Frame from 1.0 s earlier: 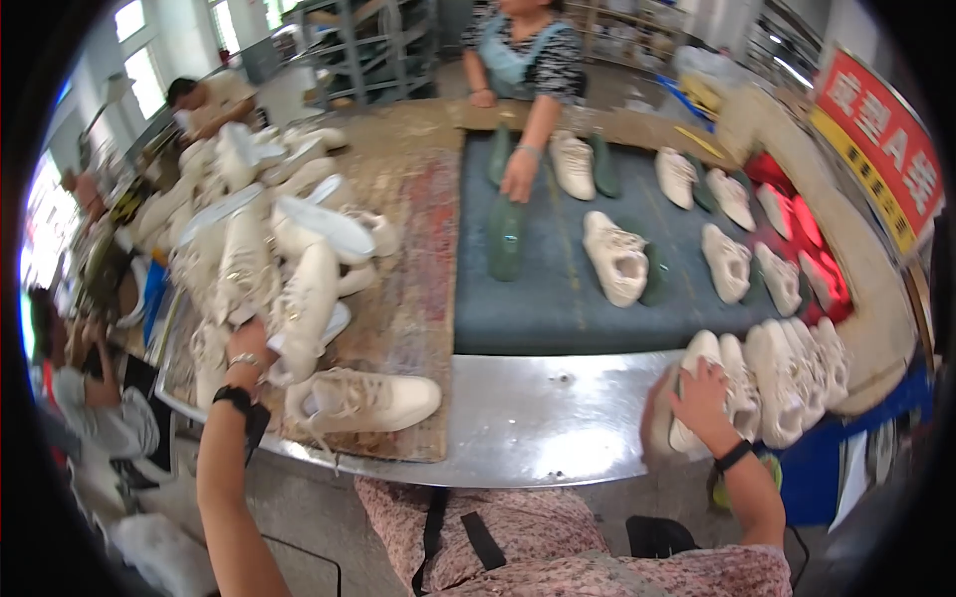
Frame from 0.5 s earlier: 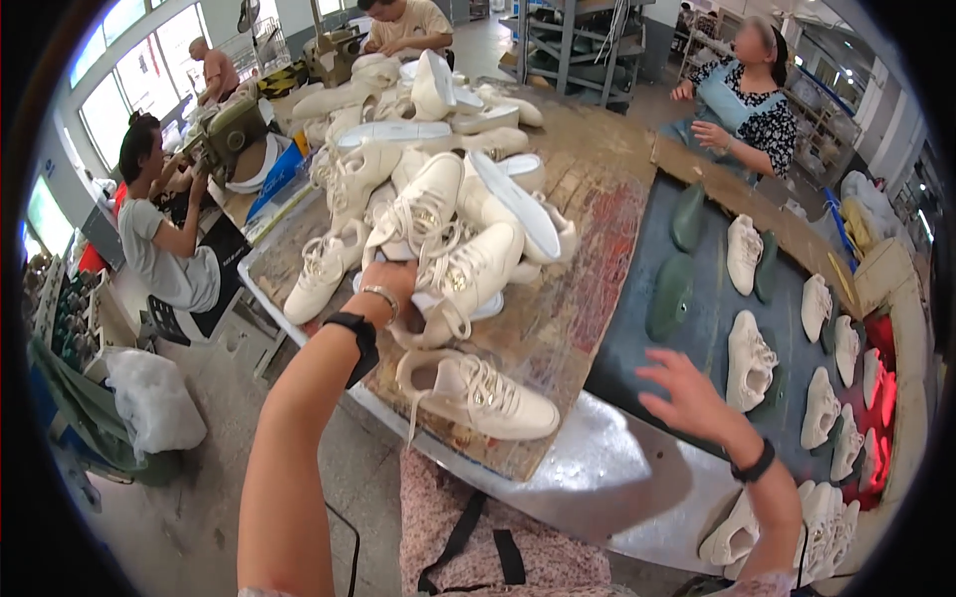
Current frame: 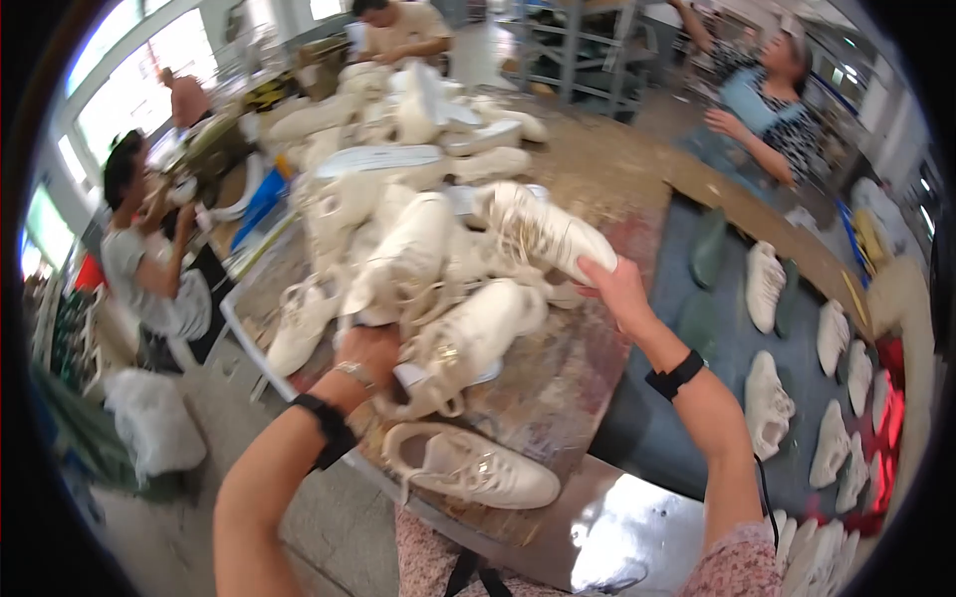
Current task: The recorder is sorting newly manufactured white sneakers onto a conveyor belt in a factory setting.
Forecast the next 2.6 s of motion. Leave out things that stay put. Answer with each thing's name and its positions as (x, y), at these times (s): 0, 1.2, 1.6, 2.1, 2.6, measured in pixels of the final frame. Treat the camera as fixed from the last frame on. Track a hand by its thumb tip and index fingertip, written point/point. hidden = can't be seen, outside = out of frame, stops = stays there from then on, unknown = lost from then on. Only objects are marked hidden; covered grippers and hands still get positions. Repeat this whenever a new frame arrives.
white lace-up sneaker: (402, 261) (407, 262) (408, 263) (408, 292) (416, 255)
white lace-up sneaker: (545, 233) (479, 216) stops
white lace-up sneaker: (342, 213) (342, 213) (342, 213) (331, 229) (460, 137)
left hand: (388, 355)/(386, 340) (400, 336)/(400, 321) (405, 333)/(403, 322) (418, 333)/(413, 326) (410, 333)/(407, 316)
right hand: (575, 267)/(577, 251) (543, 287)/(540, 280) (426, 232)/(421, 212) (348, 192)/(362, 169) (537, 129)/(546, 134)

